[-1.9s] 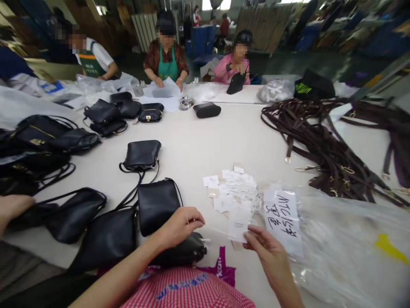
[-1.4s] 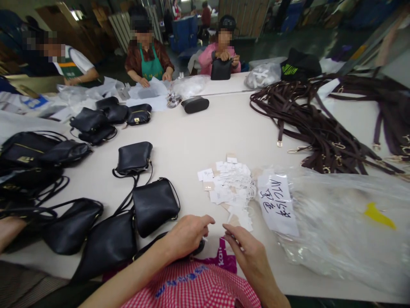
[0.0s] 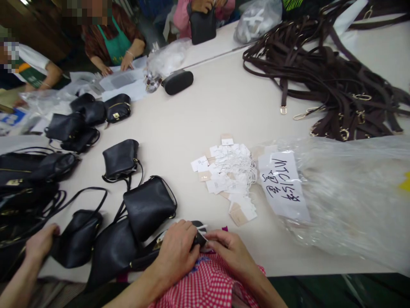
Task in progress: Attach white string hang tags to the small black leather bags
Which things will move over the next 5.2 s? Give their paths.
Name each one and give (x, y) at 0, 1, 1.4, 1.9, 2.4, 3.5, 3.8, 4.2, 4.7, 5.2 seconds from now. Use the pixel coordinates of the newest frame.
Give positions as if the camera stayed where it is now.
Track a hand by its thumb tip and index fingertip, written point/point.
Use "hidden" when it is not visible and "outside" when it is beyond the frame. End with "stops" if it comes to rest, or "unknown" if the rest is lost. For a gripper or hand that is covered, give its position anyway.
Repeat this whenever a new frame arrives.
small black leather bag: (168, 246) (172, 239) (174, 240) (169, 248) (168, 251) (163, 252) (152, 249) stops
left hand: (193, 244)/(196, 242) (189, 242)/(193, 241) (192, 237)/(196, 243) (191, 236)/(193, 244) (189, 238)/(192, 242) (194, 223)/(192, 227) (193, 230)/(196, 228) (199, 237)/(202, 238) (203, 231)/(203, 236) (203, 230)/(202, 235)
right hand: (208, 244)/(202, 240) (202, 244)/(200, 250) (199, 242)/(196, 248) (198, 243)/(196, 249) (198, 243)/(197, 249) (209, 228)/(210, 222) (213, 232)/(211, 229) (214, 231)/(218, 227) (211, 230)/(217, 224) (209, 230)/(216, 226)

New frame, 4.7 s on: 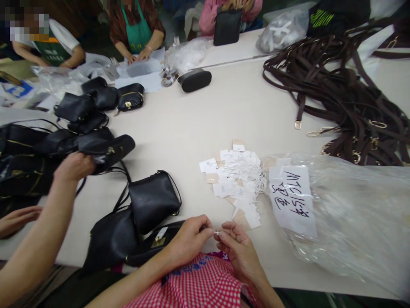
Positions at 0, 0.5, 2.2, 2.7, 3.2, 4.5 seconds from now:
small black leather bag: (160, 243) (160, 243) (160, 243) (166, 199) (169, 168) (107, 103)
small black leather bag: (154, 200) (154, 200) (154, 200) (154, 200) (154, 200) (158, 215)
left hand: (212, 232)/(211, 237) (211, 231)/(210, 236) (202, 230)/(209, 225) outside/(23, 205) (104, 242)/(118, 236) (160, 230)/(172, 232)
right hand: (221, 233)/(225, 227) (218, 232)/(224, 229) (211, 225)/(214, 225) unknown

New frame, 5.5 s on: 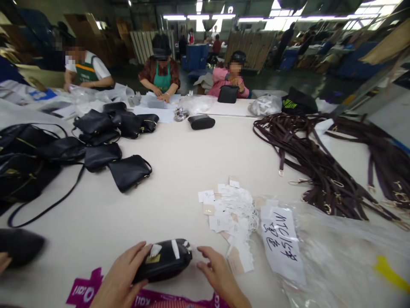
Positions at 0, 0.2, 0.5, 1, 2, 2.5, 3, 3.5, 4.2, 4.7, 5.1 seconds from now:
small black leather bag: (163, 260) (164, 261) (166, 259) (165, 260) (155, 262) (155, 262) (155, 262) (159, 259) (154, 253) (131, 253) (131, 254)
white string hang tag: (240, 240) (240, 240) (244, 255) (250, 260) (238, 268) (211, 291) (205, 295) (211, 258) (203, 250) (178, 243) (173, 248)
left hand: (138, 276)/(150, 250) (143, 276)/(158, 250) (148, 271)/(160, 248) (147, 276)/(157, 247) (199, 294)/(201, 305) (197, 298)/(200, 305) (200, 285)/(200, 288) (191, 266)/(188, 259) (177, 248)/(184, 247) (156, 254)/(162, 250) (155, 260)/(159, 261)
right hand: (202, 265)/(198, 250) (230, 254)/(229, 250) (238, 259)/(253, 255) (253, 267)/(257, 254) (251, 281)/(241, 266) (225, 291)/(216, 289) (204, 283)/(196, 295) (204, 259)/(200, 271) (192, 251)/(186, 258) (168, 246)/(163, 253) (164, 254)/(159, 261)

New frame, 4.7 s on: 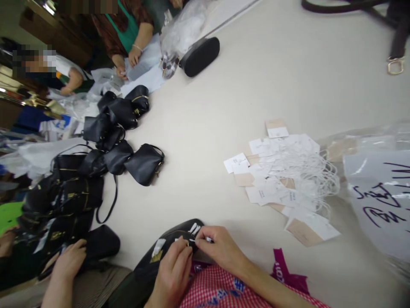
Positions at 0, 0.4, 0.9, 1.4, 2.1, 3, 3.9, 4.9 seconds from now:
small black leather bag: (165, 252) (166, 254) (168, 253) (168, 253) (171, 250) (167, 261) (164, 264) (164, 264)
white string hang tag: (206, 241) (205, 246) (202, 249) (202, 246) (200, 242) (202, 254) (210, 260) (210, 271)
left hand: (187, 255)/(193, 248) (187, 262)/(193, 260) (187, 261)/(193, 260) (188, 264)/(194, 260) (175, 243)/(186, 250) (189, 280)/(187, 280) (203, 259)/(210, 261) (206, 269)/(211, 279)
right hand: (199, 241)/(196, 249) (198, 248)/(195, 255) (195, 251)/(190, 259) (195, 255)/(193, 254) (189, 249)/(192, 246) (194, 265)/(196, 258) (216, 243)/(210, 230) (207, 263)/(216, 266)

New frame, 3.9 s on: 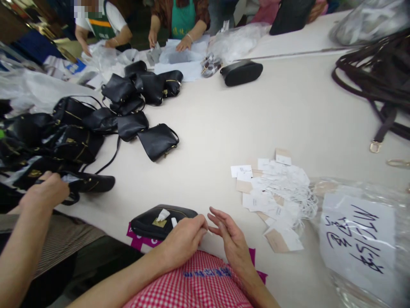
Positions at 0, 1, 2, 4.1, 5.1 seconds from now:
small black leather bag: (163, 222) (163, 222) (163, 222) (191, 166) (226, 56)
white string hang tag: (209, 233) (210, 239) (211, 241) hidden hidden
left hand: (204, 230)/(207, 234) (207, 236)/(209, 245) (207, 239)/(214, 233) (97, 199)/(93, 211) (128, 135)/(128, 135)
right hand: (219, 221)/(212, 211) (211, 231)/(213, 238) (211, 232)/(213, 244) (158, 136)/(162, 129) (164, 146)/(172, 142)

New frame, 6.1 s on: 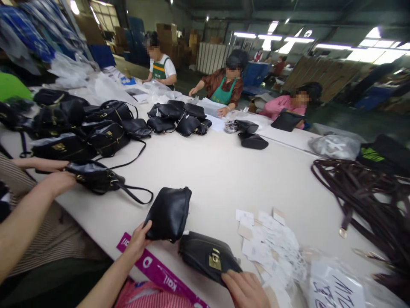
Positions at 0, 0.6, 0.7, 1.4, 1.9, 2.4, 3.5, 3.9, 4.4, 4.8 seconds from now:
small black leather bag: (209, 257) (212, 261) (219, 259) (208, 266) (215, 264) (214, 265) (225, 268) stops
white string hang tag: hidden hidden hidden hidden (286, 285) (285, 294) outside outside outside outside
left hand: (153, 218)/(155, 217) (197, 256)/(196, 225) (207, 279)/(213, 242) (221, 288)/(237, 277) (223, 287)/(244, 276) (222, 288)/(241, 272) outside outside (275, 301)/outside outside
right hand: (229, 284)/(220, 274) (238, 265)/(253, 244) (239, 267)/(249, 246) (237, 293)/(235, 271) (272, 285)/(264, 277) (288, 284)/(290, 288) outside outside outside outside/(292, 305)

